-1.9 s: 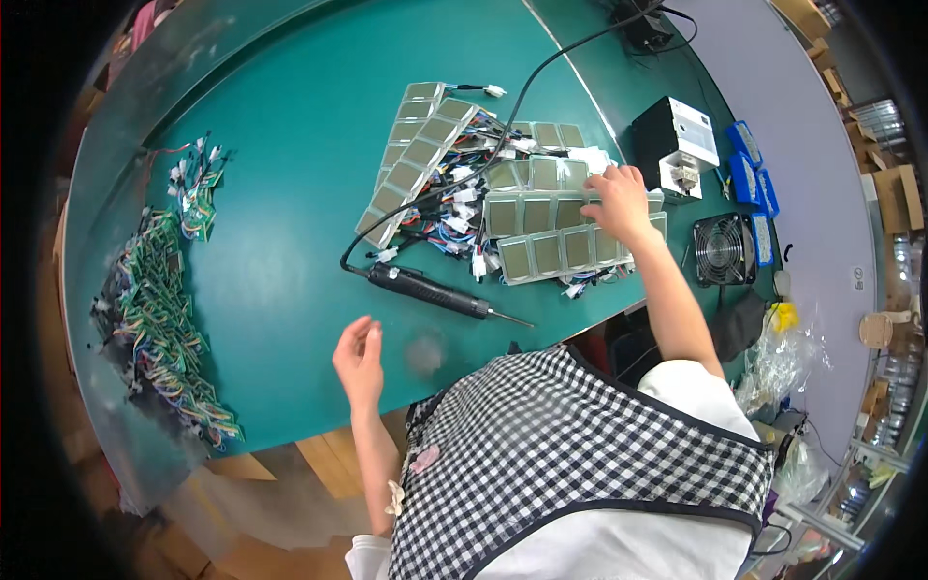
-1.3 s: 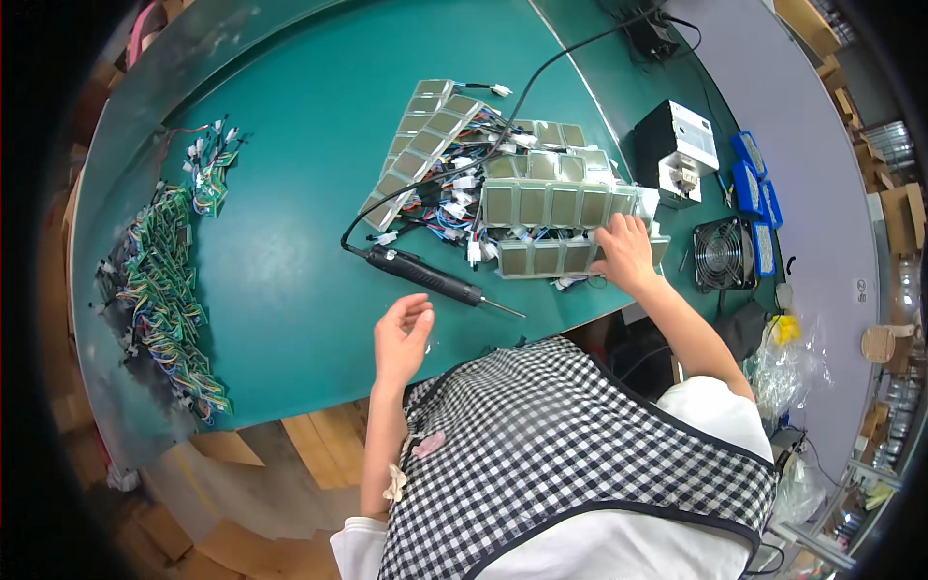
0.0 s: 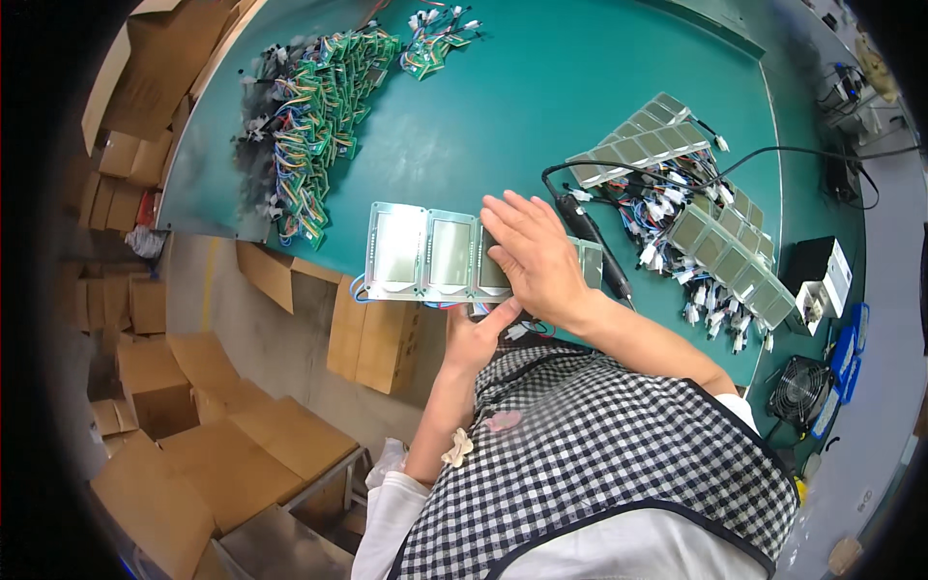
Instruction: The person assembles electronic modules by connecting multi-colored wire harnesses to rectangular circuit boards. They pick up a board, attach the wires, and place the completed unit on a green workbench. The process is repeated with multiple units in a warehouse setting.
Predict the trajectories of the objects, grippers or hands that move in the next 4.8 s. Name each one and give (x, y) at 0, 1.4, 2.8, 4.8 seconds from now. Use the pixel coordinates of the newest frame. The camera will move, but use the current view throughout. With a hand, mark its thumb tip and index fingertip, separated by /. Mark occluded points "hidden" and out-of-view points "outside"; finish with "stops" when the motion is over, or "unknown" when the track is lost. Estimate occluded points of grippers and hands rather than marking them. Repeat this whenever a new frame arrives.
strip of six LCD circuit boards with wires: (480, 260) (451, 261) (498, 274) (490, 260)
left hand: (515, 304)/(499, 263) (496, 296)/(476, 269) (495, 317)/(475, 276) (507, 297)/(500, 272)
right hand: (497, 250)/(487, 213) (467, 275)/(482, 260) (501, 240)/(497, 235) (469, 258)/(490, 225)

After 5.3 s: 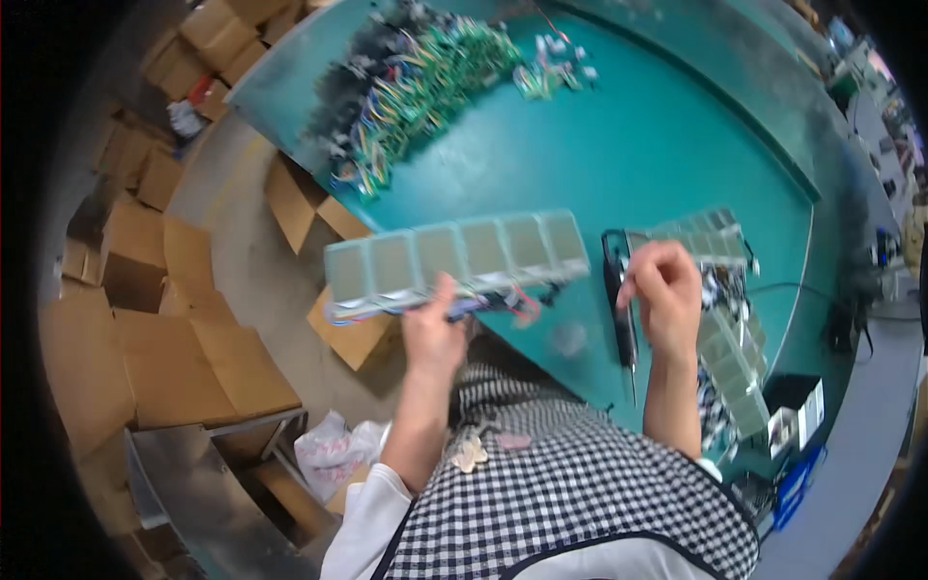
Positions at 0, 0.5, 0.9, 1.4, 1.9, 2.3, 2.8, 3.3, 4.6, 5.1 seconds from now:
strip of six LCD circuit boards with wires: (464, 258) (496, 268) (533, 283) (526, 282) (468, 258) (517, 281) (467, 267) (494, 275) (476, 276) (536, 302)
left hand: (451, 277)/(449, 262) (477, 293)/(471, 269) (514, 303)/(512, 281) (512, 298)/(509, 283) (453, 277)/(442, 261) (493, 295)/(485, 274) (449, 287)/(441, 266) (460, 291)/(458, 271) (455, 293)/(452, 278) (539, 336)/(531, 330)
right hand: (620, 275)/(625, 279) (578, 300)/(598, 259) (552, 285)/(553, 254) (535, 311)/(560, 296) (581, 338)/(585, 334) (562, 319)/(584, 296) (626, 273)/(629, 276) (579, 324)/(604, 300) (577, 350)/(581, 346) (493, 321)/(530, 294)

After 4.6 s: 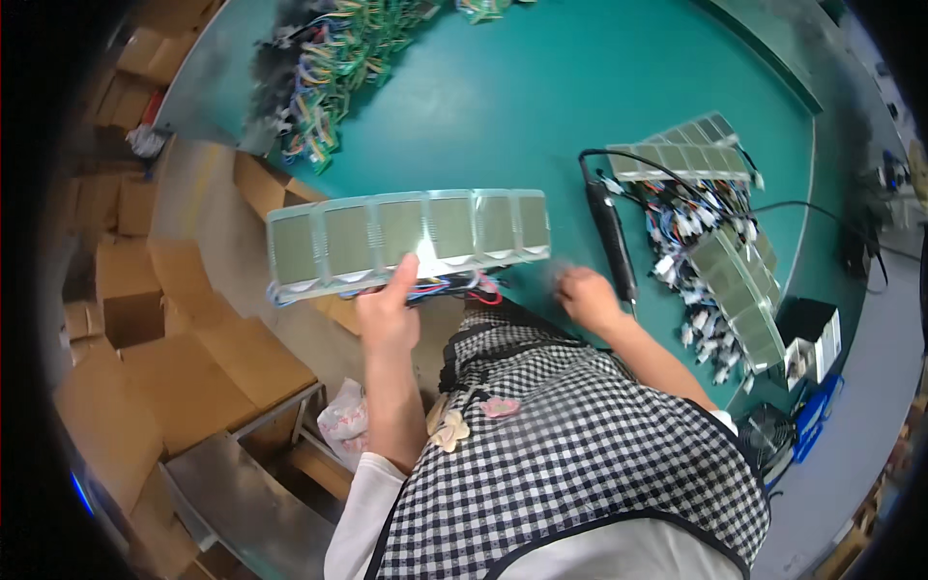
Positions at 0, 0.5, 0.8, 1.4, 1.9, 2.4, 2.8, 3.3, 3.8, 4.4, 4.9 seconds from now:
strip of six LCD circuit boards with wires: (426, 233) (497, 252) (502, 254) (523, 247) (519, 256) (502, 252) (467, 242) (517, 265) (522, 265) (523, 274) (527, 279)
left hand: (405, 259)/(401, 241) (511, 287)/(504, 280) (516, 285)/(506, 267) (530, 271)/(512, 242) (527, 269)/(523, 262) (479, 267)/(479, 261) (452, 258)/(458, 262) (528, 285)/(517, 269) (530, 281)/(516, 257) (531, 300)/(530, 276) (533, 308)/(536, 282)
right hand: (566, 287)/(569, 282) (445, 287)/(483, 247) (462, 255)/(481, 235) (468, 259)/(483, 244) (487, 274)/(500, 247) (599, 163)/(604, 168) (559, 238)/(569, 231) (439, 263)/(465, 244) (462, 278)/(475, 242) (489, 219)/(487, 211) (489, 222)/(493, 217)

